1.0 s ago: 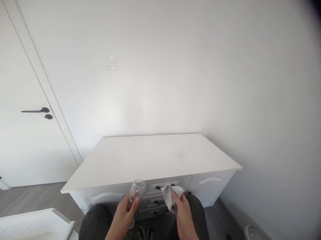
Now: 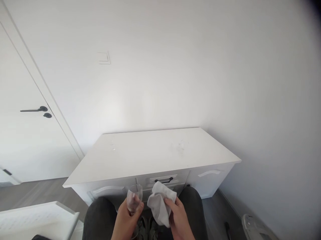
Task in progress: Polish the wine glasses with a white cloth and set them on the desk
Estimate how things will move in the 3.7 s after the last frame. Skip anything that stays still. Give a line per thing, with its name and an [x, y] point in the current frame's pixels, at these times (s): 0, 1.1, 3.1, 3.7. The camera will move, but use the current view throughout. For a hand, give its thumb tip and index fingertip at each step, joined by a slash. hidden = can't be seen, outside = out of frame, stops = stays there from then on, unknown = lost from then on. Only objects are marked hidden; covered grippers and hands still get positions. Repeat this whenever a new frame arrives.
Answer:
white cloth: [160, 203] [160, 195] [161, 216] [160, 204]
clear wine glass: [134, 201] [149, 211] [152, 214] [153, 205]
left hand: [145, 203]/[141, 206] [152, 220]/[152, 205] [138, 201]/[137, 211] [141, 200]/[142, 205]
right hand: [164, 196]/[163, 193] [164, 209]/[164, 199] [162, 218]/[164, 213] [168, 196]/[164, 194]

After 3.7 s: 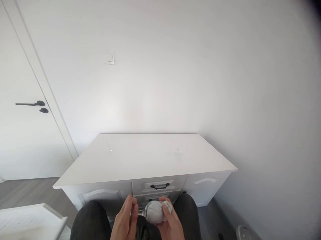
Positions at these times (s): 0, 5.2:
white cloth: [156, 211] [150, 221]
clear wine glass: [150, 212] [142, 215]
left hand: [138, 205]/[138, 211] [140, 219]/[140, 198]
right hand: [165, 202]/[161, 200] [139, 231]/[142, 209]

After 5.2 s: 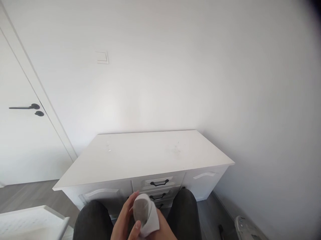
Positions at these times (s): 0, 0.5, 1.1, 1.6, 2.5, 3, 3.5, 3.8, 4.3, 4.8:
white cloth: [149, 216] [142, 227] [149, 226] [155, 199] [145, 205] [152, 205] [164, 197] [169, 206] [161, 217] [155, 219]
clear wine glass: [141, 211] [131, 218] [132, 215] [128, 216] [134, 229] [129, 216] [145, 202] [153, 213] [144, 220] [134, 222]
left hand: [138, 215]/[139, 195] [142, 217]/[141, 206] [141, 209]/[139, 204] [126, 196]/[132, 201] [132, 208]/[138, 211] [121, 198]/[124, 198] [145, 199]/[137, 196] [158, 212]/[152, 209] [144, 202]/[144, 211] [136, 210]/[138, 215]
right hand: [138, 226]/[141, 206] [135, 223]/[135, 212] [136, 232]/[139, 222] [155, 189]/[153, 186] [145, 197]/[149, 194] [166, 200]/[165, 198] [176, 196]/[165, 194] [167, 196]/[167, 194] [155, 204]/[159, 214] [148, 211]/[151, 219]

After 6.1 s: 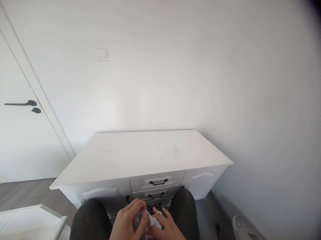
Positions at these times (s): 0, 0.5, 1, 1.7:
white cloth: [153, 222] [153, 214] [151, 221] [149, 231]
right hand: [148, 237]/[143, 231] [154, 225]/[149, 225] [143, 239]/[142, 229] [149, 226]/[143, 224]

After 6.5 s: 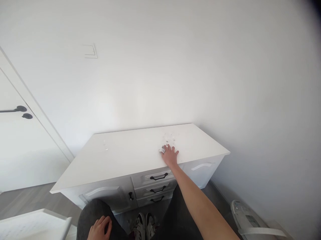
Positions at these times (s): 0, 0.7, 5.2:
left hand: [110, 221]/[112, 223] [98, 161]/[94, 161] unknown
right hand: [162, 152]/[165, 146] [161, 156]/[163, 153] unknown

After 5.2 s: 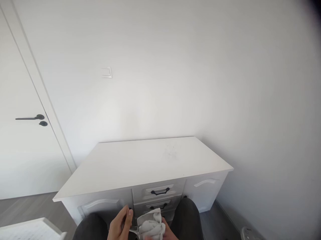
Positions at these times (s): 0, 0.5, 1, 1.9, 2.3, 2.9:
white cloth: hidden [151, 224] [155, 220] [168, 200] [160, 207] [161, 187]
clear wine glass: hidden hidden [150, 218] [153, 209] [152, 204] [151, 196]

